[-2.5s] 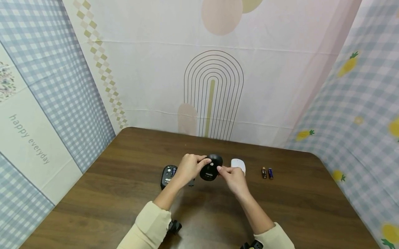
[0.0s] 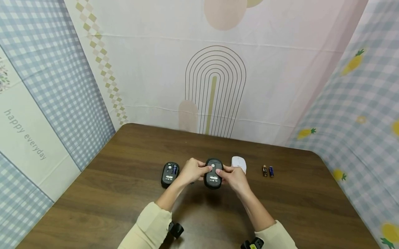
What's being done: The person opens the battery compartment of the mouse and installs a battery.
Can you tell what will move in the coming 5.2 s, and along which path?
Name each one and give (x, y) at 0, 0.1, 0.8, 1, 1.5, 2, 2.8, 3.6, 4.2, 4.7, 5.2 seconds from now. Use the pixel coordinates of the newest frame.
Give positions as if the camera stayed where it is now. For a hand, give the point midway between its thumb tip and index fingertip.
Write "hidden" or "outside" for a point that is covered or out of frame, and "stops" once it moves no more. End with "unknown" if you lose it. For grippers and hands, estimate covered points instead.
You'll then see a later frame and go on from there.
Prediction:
black battery cover: (216, 163) (215, 163) (214, 162) (214, 162) (215, 159) (215, 158) (216, 156) (218, 156) (220, 153) (224, 151) (225, 159)
right hand: (219, 168) (219, 168) (218, 168) (217, 167) (218, 166) (217, 166) (218, 166) (220, 166) (222, 163) (224, 160) (226, 167)

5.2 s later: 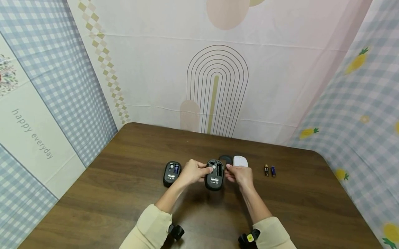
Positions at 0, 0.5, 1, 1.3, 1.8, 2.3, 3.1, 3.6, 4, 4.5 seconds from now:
black wireless mouse: (214, 175) (212, 170) stops
black battery cover: (227, 158) (224, 167) (222, 171) (222, 171) (222, 174) stops
left hand: (213, 167) (209, 163) (208, 160) (208, 160) (208, 159) (207, 159) (208, 160) stops
right hand: (228, 167) (224, 174) (223, 176) (223, 178) (223, 181) (223, 182) (238, 171) (267, 166) (267, 169) (266, 170)

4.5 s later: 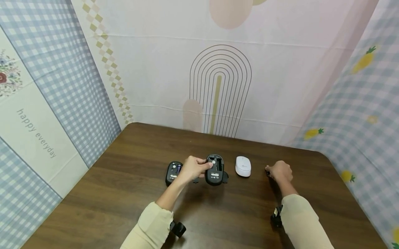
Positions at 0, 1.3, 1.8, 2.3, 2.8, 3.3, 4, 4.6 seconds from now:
black and gold battery: (268, 172) (247, 163) (234, 160) (223, 159) (221, 164) stops
right hand: (270, 171) (249, 163) (236, 160) (225, 159) (223, 164) (223, 165) (225, 159) (223, 162)

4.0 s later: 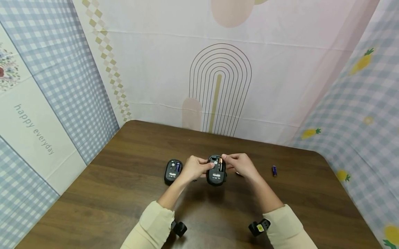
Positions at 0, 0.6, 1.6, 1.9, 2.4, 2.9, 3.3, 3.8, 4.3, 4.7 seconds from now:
black wireless mouse: (216, 170) (217, 170) (215, 171) (216, 171) (215, 170) (214, 170) (213, 171) (212, 171) (211, 171) (207, 176)
black and gold battery: (221, 165) (221, 165) (220, 166) (220, 167) (220, 165) (219, 166) (218, 167) (216, 167) (215, 167) (210, 171)
left hand: (214, 163) (215, 163) (214, 163) (214, 164) (214, 163) (213, 163) (212, 163) (210, 163) (199, 158) (199, 158)
right hand: (224, 157) (223, 161) (222, 161) (221, 161) (221, 159) (221, 157) (220, 159) (218, 163) (217, 165) (213, 168)

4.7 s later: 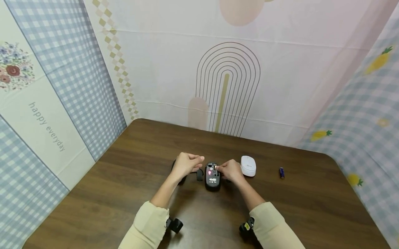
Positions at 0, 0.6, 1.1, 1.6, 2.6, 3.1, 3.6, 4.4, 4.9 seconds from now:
white wireless mouse: (248, 166) (248, 166) (248, 166) (248, 166) (248, 166) (248, 166) (253, 165) (253, 164) (253, 158)
left hand: (204, 158) (208, 159) (209, 159) (212, 161) (226, 163) (241, 163) (245, 168) (246, 169) (242, 160)
right hand: (218, 168) (217, 169) (218, 169) (219, 170) (248, 164) (258, 166) (256, 166) stops

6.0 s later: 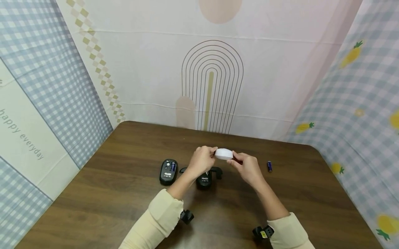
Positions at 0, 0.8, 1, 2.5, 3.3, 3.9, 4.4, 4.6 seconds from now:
white wireless mouse: (224, 154) (221, 159) (221, 161) (220, 167) stops
white battery cover: hidden (226, 149) (224, 149) (223, 155) (225, 151) (227, 151) (235, 147) (239, 150)
left hand: (218, 153) (220, 152) (219, 155) (218, 161) stops

